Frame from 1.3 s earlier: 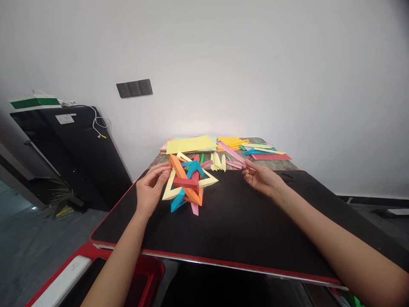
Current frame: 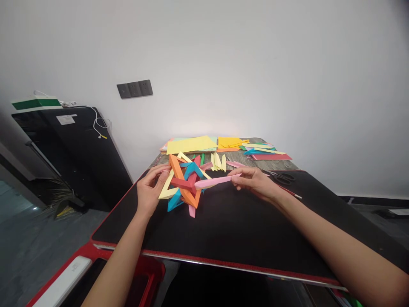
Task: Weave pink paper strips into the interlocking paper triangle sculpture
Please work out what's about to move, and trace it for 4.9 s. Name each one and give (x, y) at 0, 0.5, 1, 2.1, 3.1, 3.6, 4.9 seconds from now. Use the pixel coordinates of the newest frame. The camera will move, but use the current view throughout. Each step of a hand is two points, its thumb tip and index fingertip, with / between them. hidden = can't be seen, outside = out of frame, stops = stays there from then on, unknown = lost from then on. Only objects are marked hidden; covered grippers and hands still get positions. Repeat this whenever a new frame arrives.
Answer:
multicolored interlocking paper triangle sculpture: (185, 183) (186, 184) (188, 185) (193, 190) (191, 187) (187, 185) (189, 184)
folded pink paper strip: (217, 181) (218, 181) (224, 178) (225, 164) (227, 169) (225, 164) (224, 166)
left hand: (169, 173)/(171, 169) (169, 174)/(172, 170) (170, 176)/(172, 170) (173, 182)/(177, 177) (172, 179)/(175, 173) (169, 175)/(169, 170) (171, 176)/(171, 169)
right hand: (231, 179)/(228, 177) (233, 177)/(230, 177) (240, 167)/(244, 180) (242, 167)/(242, 171) (243, 161)/(246, 173) (242, 163)/(242, 170) (241, 165)/(238, 166)

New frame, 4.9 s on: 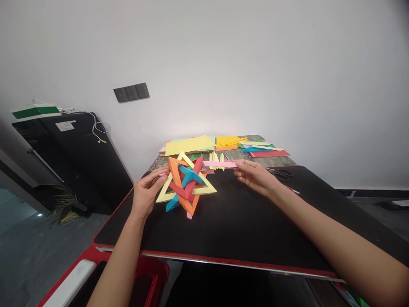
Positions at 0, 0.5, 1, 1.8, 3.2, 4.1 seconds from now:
multicolored interlocking paper triangle sculpture: (186, 184) (186, 184) (187, 184) (184, 182) (188, 161) (186, 160)
folded pink paper strip: (220, 165) (221, 163) (227, 164) (215, 156) (210, 140) (199, 151)
left hand: (168, 177)/(167, 170) (167, 177)/(169, 171) (168, 178)/(168, 171) (168, 171)/(171, 169) (173, 156)/(178, 153) (177, 161)/(177, 153)
right hand: (237, 163)/(234, 164) (237, 161)/(239, 168) (240, 157)/(243, 168) (228, 149)/(228, 151) (217, 131)/(221, 136) (205, 145)/(210, 148)

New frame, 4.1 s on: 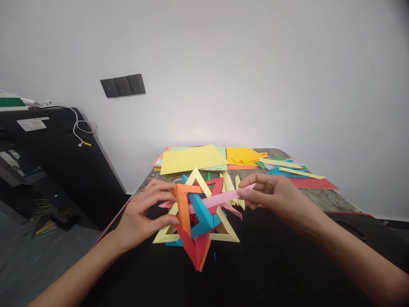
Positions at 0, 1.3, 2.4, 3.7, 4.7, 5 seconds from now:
multicolored interlocking paper triangle sculpture: (197, 219) (194, 212) (188, 214) (210, 227) (231, 224) (231, 225)
folded pink paper strip: (220, 199) (204, 199) (184, 200) (202, 188) (226, 180) (228, 180)
left hand: (180, 218)/(180, 202) (169, 202)/(176, 196) (162, 217)/(160, 213) (203, 189)/(207, 186) (229, 183)/(228, 189) (229, 183)/(232, 186)
right hand: (236, 193)/(240, 192) (233, 207)/(223, 197) (217, 189)/(210, 181) (206, 192)/(208, 189) (233, 183)/(231, 188) (235, 184)/(234, 189)

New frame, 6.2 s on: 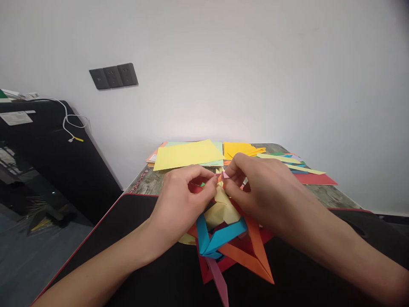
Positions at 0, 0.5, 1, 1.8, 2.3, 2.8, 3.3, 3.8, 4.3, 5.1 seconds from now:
multicolored interlocking paper triangle sculpture: (226, 232) (227, 233) (228, 232) (229, 232) (229, 232) (231, 235) (233, 235) (233, 235) (234, 236) (237, 235)
folded pink paper strip: (225, 176) (227, 176) (227, 176) (228, 177) (229, 177) (229, 180) (229, 180) (228, 181) (226, 184) (228, 189)
left hand: (217, 179)/(220, 186) (218, 180)/(224, 183) (218, 179)/(223, 183) (218, 179)/(222, 183) (218, 180)/(220, 185) (220, 181)/(221, 186) (225, 182)/(224, 184) (223, 184)/(224, 189) (229, 185)/(227, 189) (230, 186)/(229, 190)
right hand: (233, 181)/(232, 183) (236, 180)/(227, 181) (236, 179)/(230, 184) (235, 180)/(230, 185) (236, 181)/(234, 186) (238, 185)/(234, 188) (235, 183)/(232, 189) (234, 184)/(229, 191) (230, 186)/(224, 192) (226, 188)/(226, 193)

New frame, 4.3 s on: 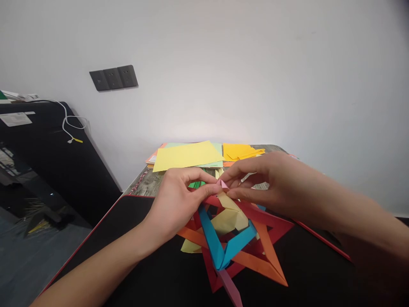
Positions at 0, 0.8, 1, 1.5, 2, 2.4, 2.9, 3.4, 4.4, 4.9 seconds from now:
multicolored interlocking paper triangle sculpture: (233, 236) (235, 235) (236, 235) (236, 234) (214, 219) (201, 188) (203, 179) (213, 176) (221, 199) (219, 202)
folded pink paper strip: (224, 185) (226, 189) (228, 191) (230, 192) (212, 178) hidden hidden hidden (234, 167) (231, 171)
left hand: (227, 185)/(225, 189) (229, 187)/(227, 191) (230, 188)/(229, 193) (227, 190)/(227, 195) (213, 174)/(212, 171) (189, 162)/(187, 160) (185, 164)/(182, 160) (191, 167)/(188, 167) (192, 192)/(198, 185) (195, 192)/(197, 187)
right hand: (228, 187)/(223, 192) (224, 189)/(224, 193) (224, 186)/(228, 195) (224, 186)/(235, 199) (228, 160)/(227, 170) (234, 149)/(231, 154) (227, 157)/(224, 168) (234, 151)/(227, 167) (236, 182)/(228, 162) (238, 186)/(226, 170)

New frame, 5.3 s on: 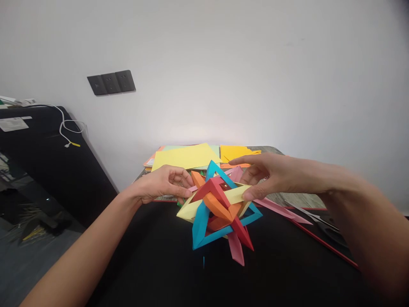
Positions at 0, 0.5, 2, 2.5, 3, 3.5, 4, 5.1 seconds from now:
multicolored interlocking paper triangle sculpture: (219, 207) (216, 212) (215, 221) (213, 227) (213, 231) (215, 233) (204, 237) (189, 252)
folded pink paper strip: (224, 177) (219, 183) (207, 190) (207, 192) (203, 197) (206, 208) (197, 202) (185, 196)
left hand: (195, 196)/(194, 189) (195, 195)/(194, 189) (189, 209)/(194, 172) (187, 216)/(199, 178) (188, 215)/(200, 180) (190, 224)/(208, 185) (191, 189)/(190, 184) (194, 202)/(207, 192)
right hand: (241, 196)/(226, 167) (240, 196)/(225, 172) (237, 191)/(239, 194) (236, 189)/(225, 185) (233, 192)/(233, 198) (247, 225)/(230, 198) (221, 210)/(219, 200) (198, 207)/(199, 182)

